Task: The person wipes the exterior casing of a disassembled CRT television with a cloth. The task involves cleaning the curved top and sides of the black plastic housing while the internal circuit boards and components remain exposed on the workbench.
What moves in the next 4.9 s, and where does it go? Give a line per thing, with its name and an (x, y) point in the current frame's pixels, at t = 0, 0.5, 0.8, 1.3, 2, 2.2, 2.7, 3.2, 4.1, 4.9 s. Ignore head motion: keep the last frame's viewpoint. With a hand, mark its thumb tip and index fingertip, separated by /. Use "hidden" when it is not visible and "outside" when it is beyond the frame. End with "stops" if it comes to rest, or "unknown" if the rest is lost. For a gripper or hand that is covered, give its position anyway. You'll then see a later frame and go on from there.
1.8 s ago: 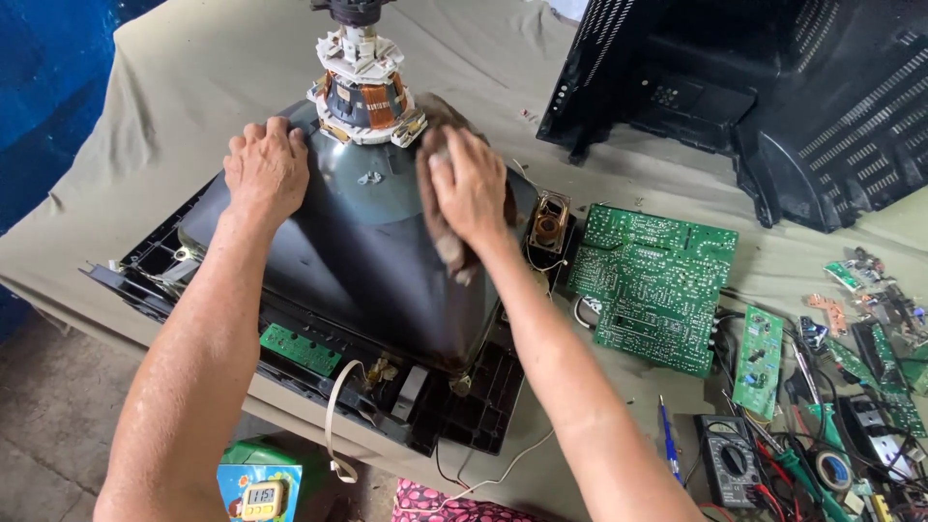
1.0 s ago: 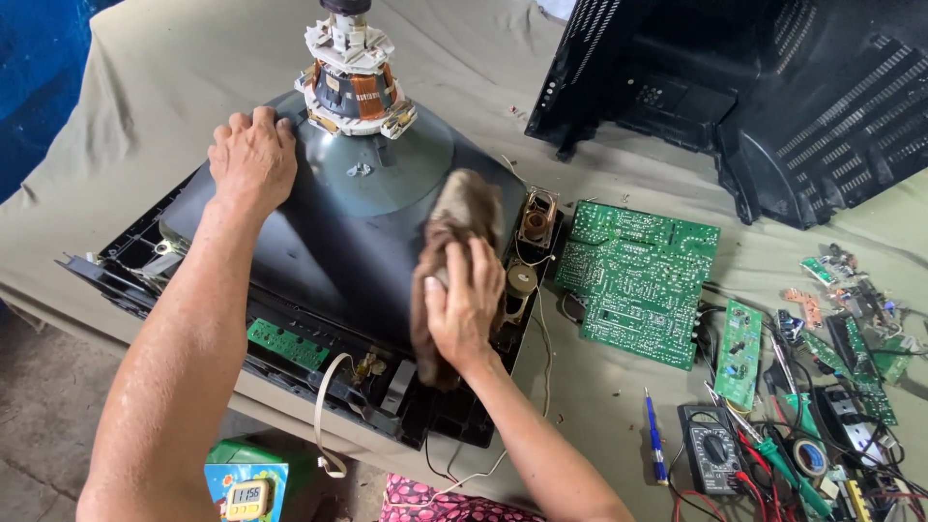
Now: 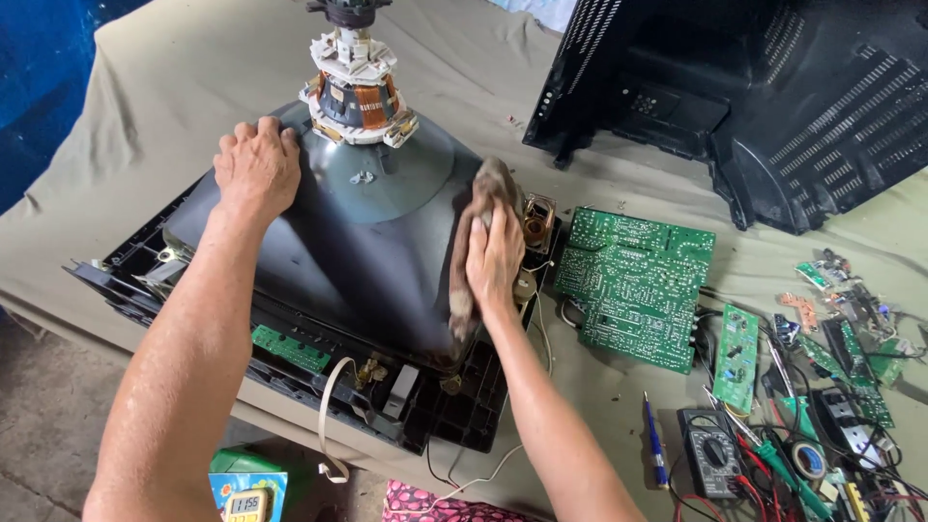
brown cleaning cloth: (478, 244) (435, 212) (446, 195) (485, 260) (443, 201) (456, 215) (431, 250) (448, 188) (427, 257) (416, 279)
left hand: (291, 132)/(275, 132) (291, 131)/(276, 130) (290, 131)/(275, 130) (291, 133)/(276, 133) (287, 128)/(279, 131) (287, 130)/(277, 134) (288, 131)/(277, 137) (289, 132)/(276, 133) (294, 143)/(273, 145) (396, 287)/(401, 262)
right hand: (476, 223)/(495, 199) (412, 212)/(429, 176) (439, 164)/(454, 137) (485, 247)/(504, 224) (440, 182)/(453, 152) (453, 196)/(468, 169) (410, 275)/(424, 243) (443, 156)/(452, 132) (417, 312)/(410, 276) (465, 255)/(456, 220)

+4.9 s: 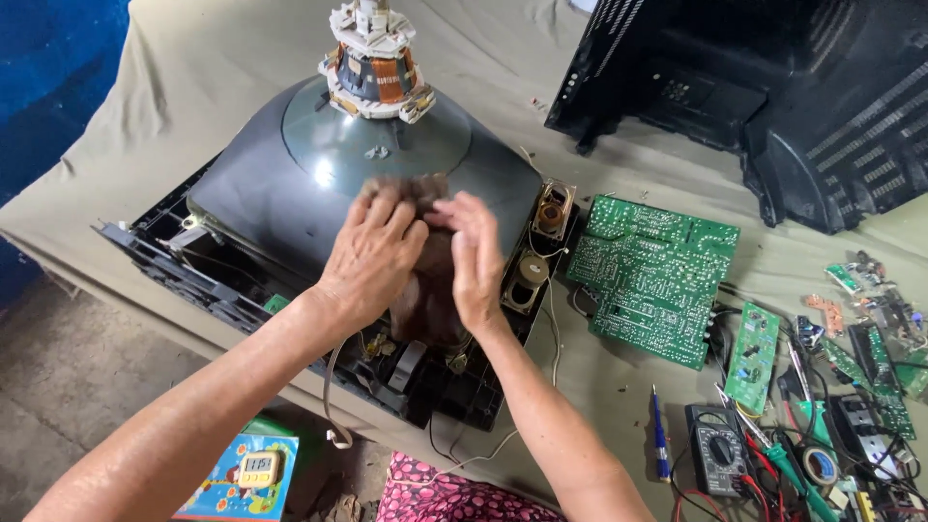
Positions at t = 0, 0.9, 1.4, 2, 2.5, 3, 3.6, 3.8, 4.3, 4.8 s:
brown cleaning cloth: (420, 254) (358, 198) (321, 171) (320, 167) (265, 151) (257, 187) (268, 160) (267, 166) (379, 223) (308, 184)
left hand: (401, 262)/(407, 237) (380, 219)/(345, 152) (317, 188)/(303, 132) (336, 204)/(333, 141) (264, 151)/(279, 101) (256, 161)/(246, 128) (259, 123)/(263, 108) (259, 127)/(253, 118) (396, 237)/(369, 195) (300, 152)/(261, 147)
right hand: (469, 231)/(463, 196) (436, 203)/(438, 172) (434, 201)/(432, 179) (435, 202)/(434, 178) (434, 201)/(433, 177) (435, 202)/(433, 178) (438, 200)/(435, 178) (441, 199)/(437, 177) (439, 201)/(440, 176) (455, 198)/(452, 171)

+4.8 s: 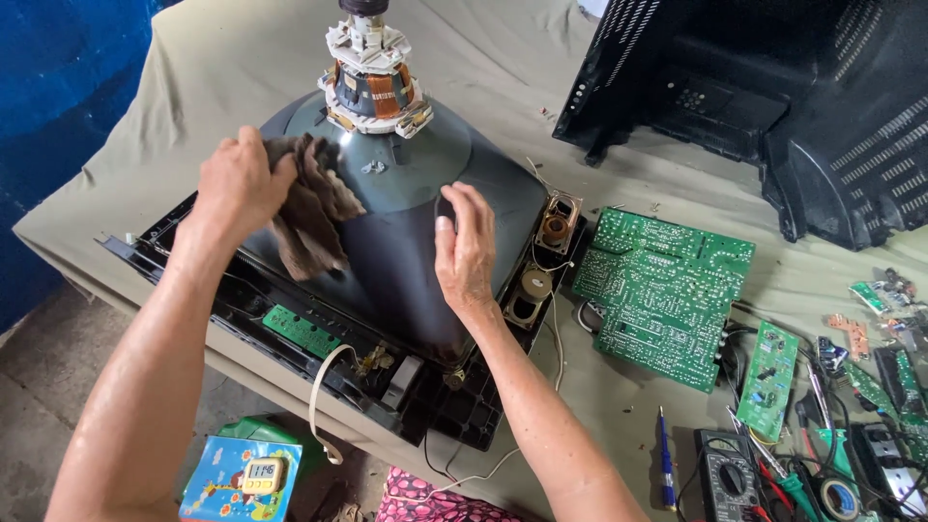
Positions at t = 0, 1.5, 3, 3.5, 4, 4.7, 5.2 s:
brown cleaning cloth: (304, 200) (251, 159) (434, 218) (403, 215) (387, 248) (348, 242) (426, 160)
left hand: (297, 169)/(258, 164) (227, 141)/(262, 110) (452, 234)/(472, 212) (262, 104)/(283, 117) (272, 95)/(249, 131) (275, 105)/(271, 111) (283, 107)/(273, 121)
right hand: (447, 217)/(444, 190) (480, 221)/(476, 187) (475, 226)/(481, 191) (404, 229)/(414, 186) (384, 280)/(378, 245) (354, 281)/(343, 259) (437, 137)/(439, 108)

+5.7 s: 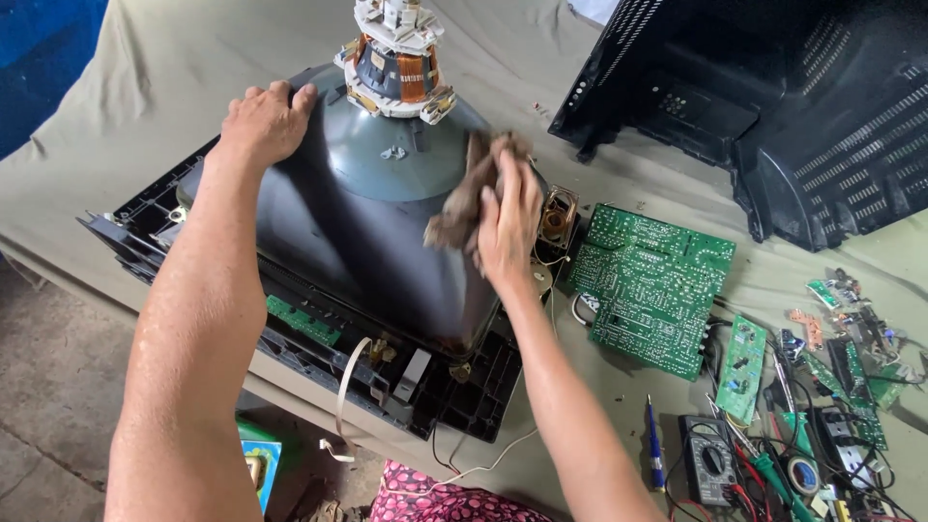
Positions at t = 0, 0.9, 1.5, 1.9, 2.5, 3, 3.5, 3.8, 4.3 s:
brown cleaning cloth: (473, 196) (500, 153) (469, 231) (468, 143) (466, 218) (351, 202) (351, 223) (437, 213) (483, 127)
right hand: (490, 192)/(504, 158) (515, 125)/(510, 116) (467, 249)/(485, 208) (480, 131)/(481, 103) (467, 229)/(479, 193) (348, 229)/(325, 216) (346, 267)/(338, 254) (440, 227)/(433, 200) (498, 103)/(484, 99)

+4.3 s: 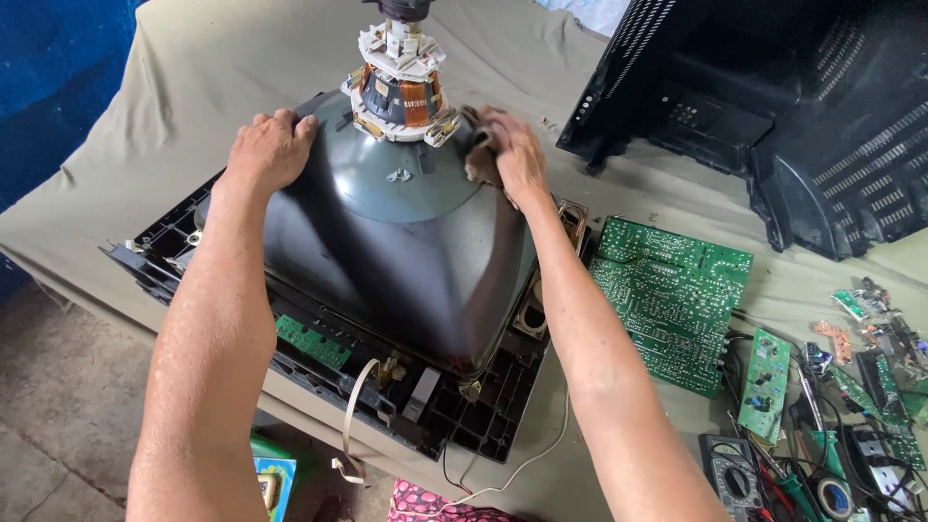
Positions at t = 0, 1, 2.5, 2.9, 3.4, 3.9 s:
brown cleaning cloth: (484, 148) (457, 158) (323, 227) (345, 249) (474, 217) (490, 155)
right hand: (498, 124)/(484, 121) (467, 149)/(463, 125) (297, 254)/(293, 242) (340, 289)/(331, 279) (478, 222)/(476, 195) (502, 135)/(487, 127)

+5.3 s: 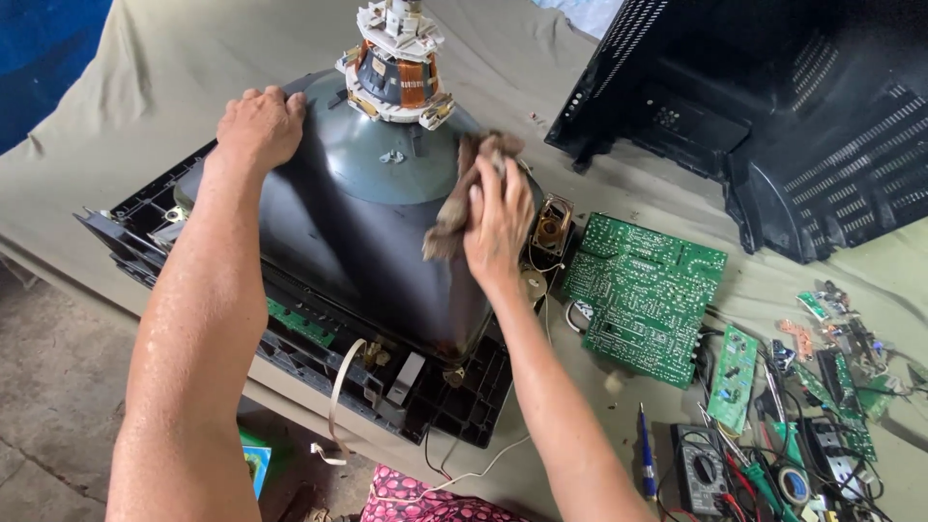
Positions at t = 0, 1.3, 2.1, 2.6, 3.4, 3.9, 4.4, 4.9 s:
brown cleaning cloth: (467, 191) (319, 213) (488, 180) (445, 255) (491, 232) (445, 182) (489, 172) (463, 202)
left hand: (299, 92)/(279, 102) (276, 73)/(273, 125) (283, 80)/(273, 114) (292, 86)/(275, 110) (300, 93)/(280, 107) stops
right hand: (479, 188)/(480, 162) (322, 232)/(298, 219) (501, 179)/(498, 158) (435, 288)/(445, 253) (499, 240)/(503, 211) (453, 183)/(457, 152) (497, 166)/(498, 146) (470, 199)/(474, 168)

